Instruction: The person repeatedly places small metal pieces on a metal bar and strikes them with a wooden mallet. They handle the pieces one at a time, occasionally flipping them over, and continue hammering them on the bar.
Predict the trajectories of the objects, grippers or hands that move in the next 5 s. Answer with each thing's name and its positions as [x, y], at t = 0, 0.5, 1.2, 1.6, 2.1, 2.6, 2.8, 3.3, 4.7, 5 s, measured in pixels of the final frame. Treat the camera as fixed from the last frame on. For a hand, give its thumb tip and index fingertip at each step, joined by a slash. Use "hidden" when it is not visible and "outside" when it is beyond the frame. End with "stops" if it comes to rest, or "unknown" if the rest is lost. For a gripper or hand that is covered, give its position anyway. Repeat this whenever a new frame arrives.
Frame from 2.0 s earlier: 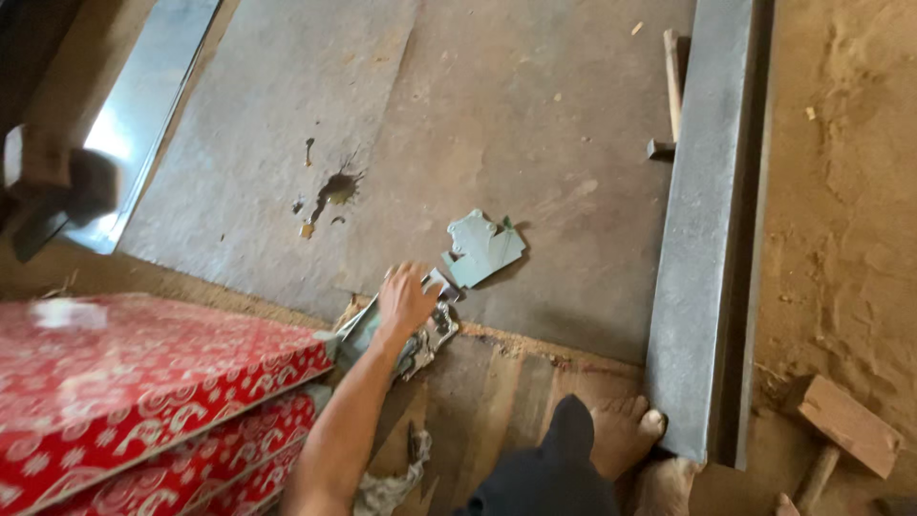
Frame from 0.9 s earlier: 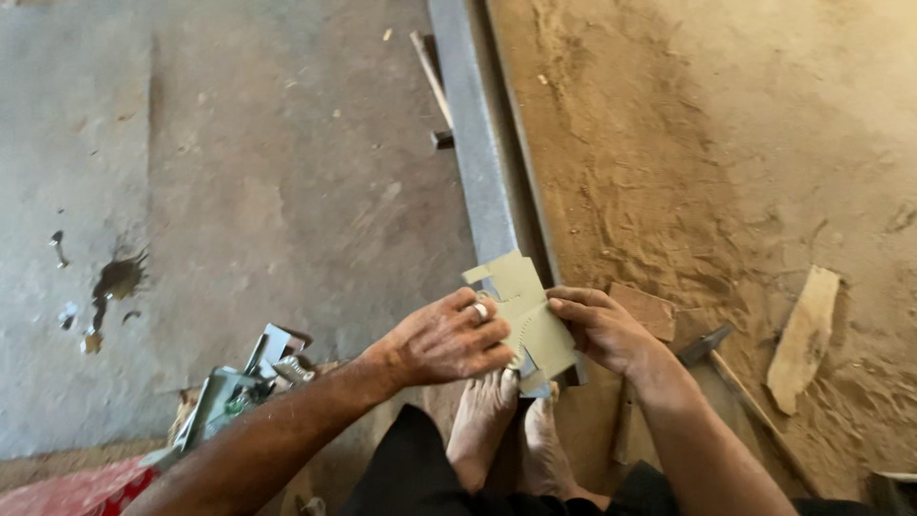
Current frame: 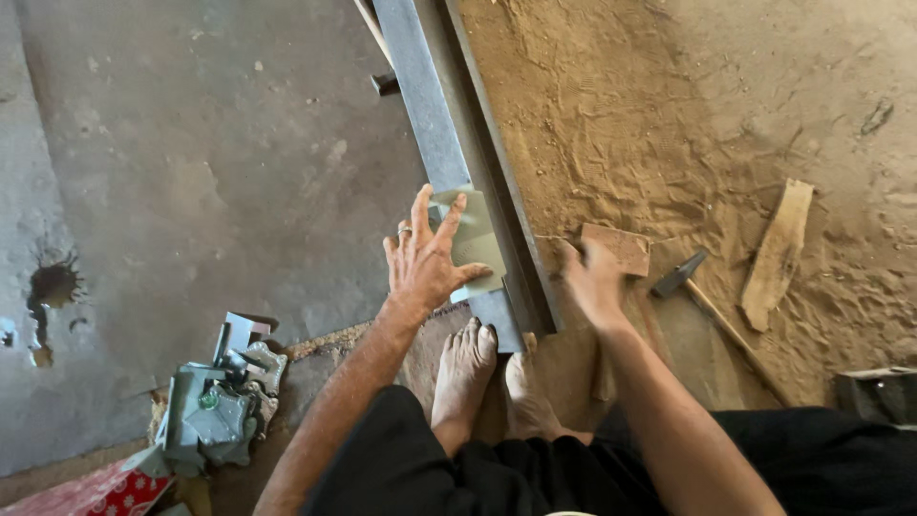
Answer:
wooden mallet: [618, 254] [592, 256] [701, 225] [614, 248] [723, 116] [740, 109] [543, 165] [702, 143] [663, 178] [579, 181]
left hand: [488, 278]/[461, 200] [485, 276]/[455, 194] [485, 277]/[455, 197] [483, 278]/[455, 198] [484, 279]/[458, 201] [479, 280]/[455, 202] [478, 279]/[455, 201] [474, 278]/[451, 196] [466, 273]/[445, 196] [465, 274]/[443, 198]
right hand: [562, 250]/[572, 254] [598, 333]/[600, 343] [662, 316]/[647, 322] [607, 318]/[602, 336] [657, 257]/[648, 266] [606, 241]/[602, 254] [564, 234]/[574, 247] [625, 271]/[613, 293] [606, 267]/[590, 276] [594, 253]/[573, 273]

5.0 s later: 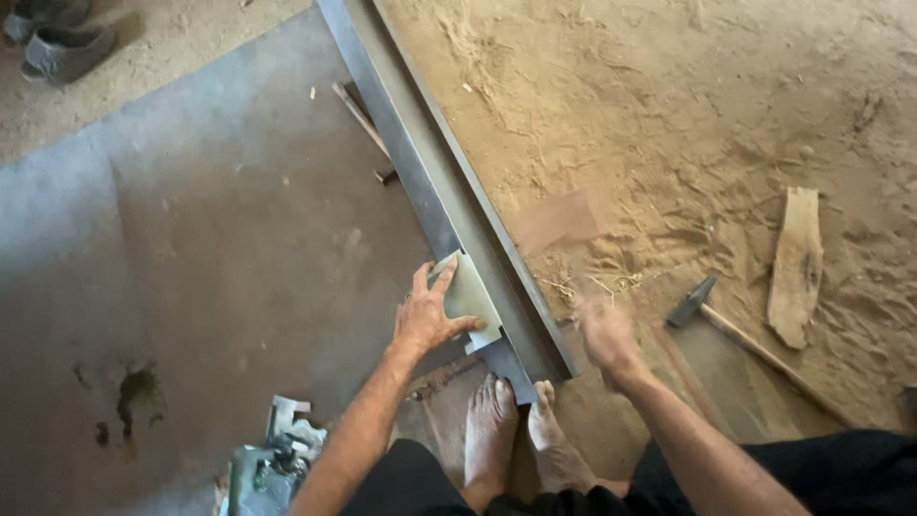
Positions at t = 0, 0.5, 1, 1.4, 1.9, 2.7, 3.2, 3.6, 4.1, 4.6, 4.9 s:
wooden mallet: [559, 229] [566, 238] [541, 292] [768, 137] [750, 96] [582, 197] [572, 267] [577, 251] [741, 134] [518, 245] [601, 245]
left hand: [482, 329]/[451, 260] [485, 322]/[449, 253] [489, 321]/[453, 249] [492, 321]/[449, 247] stops
right hand: [601, 291]/[587, 312] [589, 320]/[599, 323] [593, 360]/[606, 361] [683, 286]/[662, 300] [661, 261]/[636, 289] [600, 285]/[606, 295] [605, 345]/[617, 345] [605, 334]/[610, 339] [622, 270]/[608, 281] [612, 263]/[605, 290] [608, 308]/[608, 338]

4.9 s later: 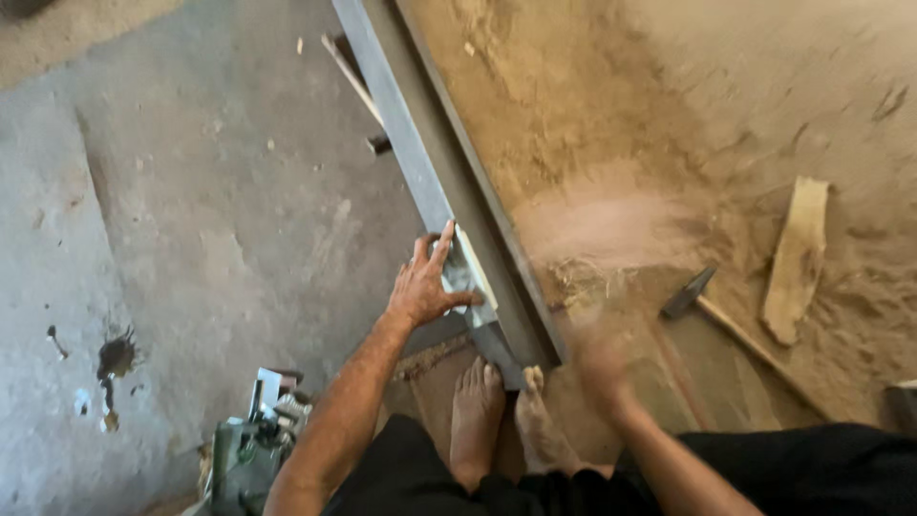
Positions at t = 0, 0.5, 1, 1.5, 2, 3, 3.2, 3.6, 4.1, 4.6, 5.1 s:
wooden mallet: [602, 232] [676, 235] [510, 225] [636, 219] [740, 236] stops
long steel rail bar: [443, 182] [443, 182] [443, 182] [443, 182] [448, 175] [490, 174] [499, 169] [479, 151] stops
grey-green notched metal plate: [464, 275] [462, 274] [463, 277] [451, 297] [390, 319] [390, 319] [390, 319] [421, 320] [451, 313] [391, 228] [411, 222]
left hand: [480, 304]/[447, 219] [479, 302]/[446, 219] [478, 302]/[446, 218] [431, 249]/[423, 237] [470, 260]/[464, 263] [523, 271]/[495, 272] [410, 293]/[347, 294] [421, 327]/[367, 302] [433, 299]/[422, 296] [362, 216]/[303, 189] [419, 230]/[394, 179]
right hand: [604, 296]/[601, 327] [619, 326]/[614, 359] [563, 272]/[564, 293] [660, 293]/[674, 323] [638, 336]/[655, 339] [606, 335]/[608, 339] [608, 328]/[609, 330] [618, 276]/[617, 258] [562, 309]/[548, 235] [449, 224]/[442, 220] [564, 248]/[560, 243]

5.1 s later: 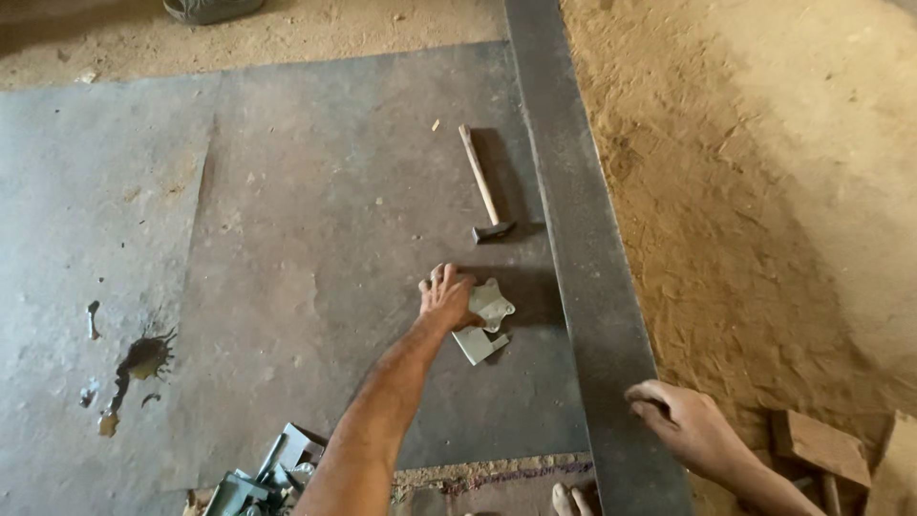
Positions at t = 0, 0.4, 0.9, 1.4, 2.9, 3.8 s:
grey-green notched metal plate: [483, 318] [534, 361] [492, 383] [510, 355] [454, 328] [454, 328]
grey-green metal plate with tab: hidden hidden hidden [457, 366] [509, 414] [501, 412]
left hand: [487, 328]/[477, 270] [505, 344]/[501, 328] [509, 422]/[456, 308] [488, 425]/[440, 299] [529, 456]/[494, 335] [532, 473]/[479, 333]
right hand: [640, 401]/[632, 392] [571, 379]/[578, 339] [499, 462]/[488, 380] [538, 381]/[520, 356] [525, 490]/[512, 388] [519, 434]/[508, 413]

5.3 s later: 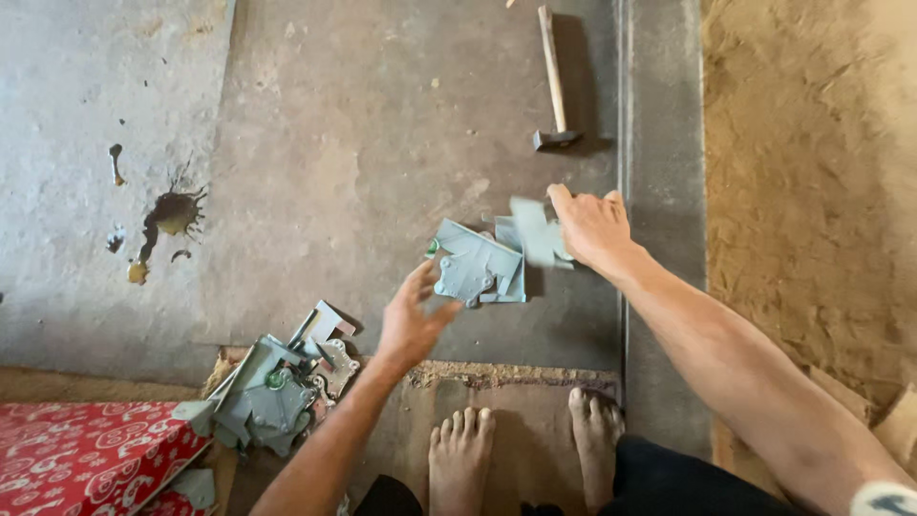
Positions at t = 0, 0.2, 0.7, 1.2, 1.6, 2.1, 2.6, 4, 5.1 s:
grey-green metal latch plate: [540, 232] [529, 264] [536, 323] [530, 306] [531, 321] [579, 219] [538, 252] stops
bunch of grey-green metal latch plates: [265, 393] [265, 393] [265, 393] [265, 393] [265, 393] [265, 393] [278, 377] [539, 274] [529, 264]
left hand: [459, 307]/[426, 258] [538, 338]/[483, 230] [565, 355]/[517, 243] [549, 321]/[500, 242] [539, 335]/[504, 245] [429, 263]/[399, 225] [253, 337]/[248, 326] [541, 303]/[514, 217] [535, 292]/[482, 216]
right hand: [559, 224]/[553, 184] [547, 257]/[548, 212] [559, 325]/[545, 306] [559, 347]/[540, 308] [555, 370]/[535, 324] [623, 256]/[614, 238] [587, 299]/[582, 275] [566, 321]/[559, 276] [557, 302]/[564, 277]

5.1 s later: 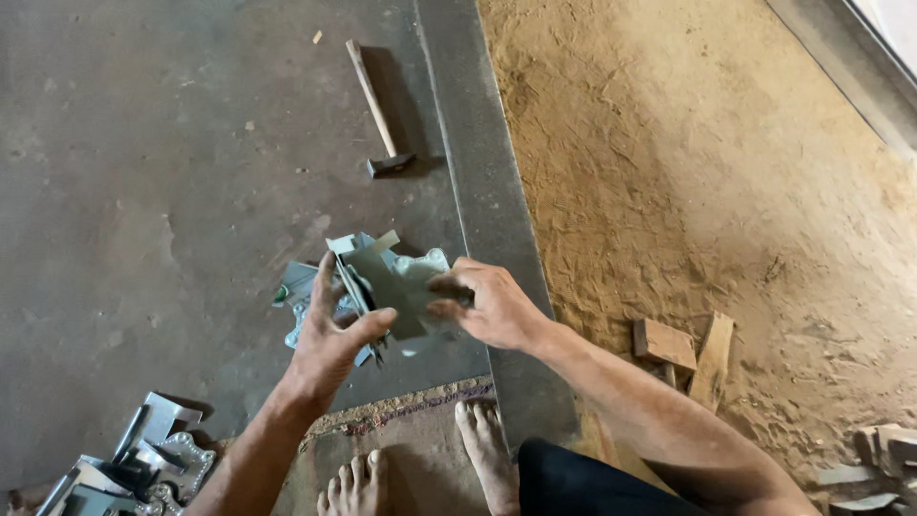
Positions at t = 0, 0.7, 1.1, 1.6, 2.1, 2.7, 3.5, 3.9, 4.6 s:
bunch of grey-green metal latch plates: [375, 291] [454, 248] [358, 299] [375, 319] [378, 326] [371, 311] [367, 316] [371, 312] [344, 305]
left hand: [392, 317]/[327, 253] [305, 278]/[273, 260] [417, 330]/[334, 256] [417, 373]/[357, 261] [433, 392]/[361, 261] [413, 357]/[342, 247] [374, 372]/[336, 254] [397, 323]/[349, 278] [351, 309]/[354, 294]
right hand: [420, 321]/[423, 294] [473, 255]/[472, 238] [401, 376]/[385, 297] [419, 392]/[394, 317] [425, 356]/[403, 328] [430, 315]/[416, 301] [431, 346]/[410, 331] [430, 342]/[410, 312] [473, 300]/[476, 288]

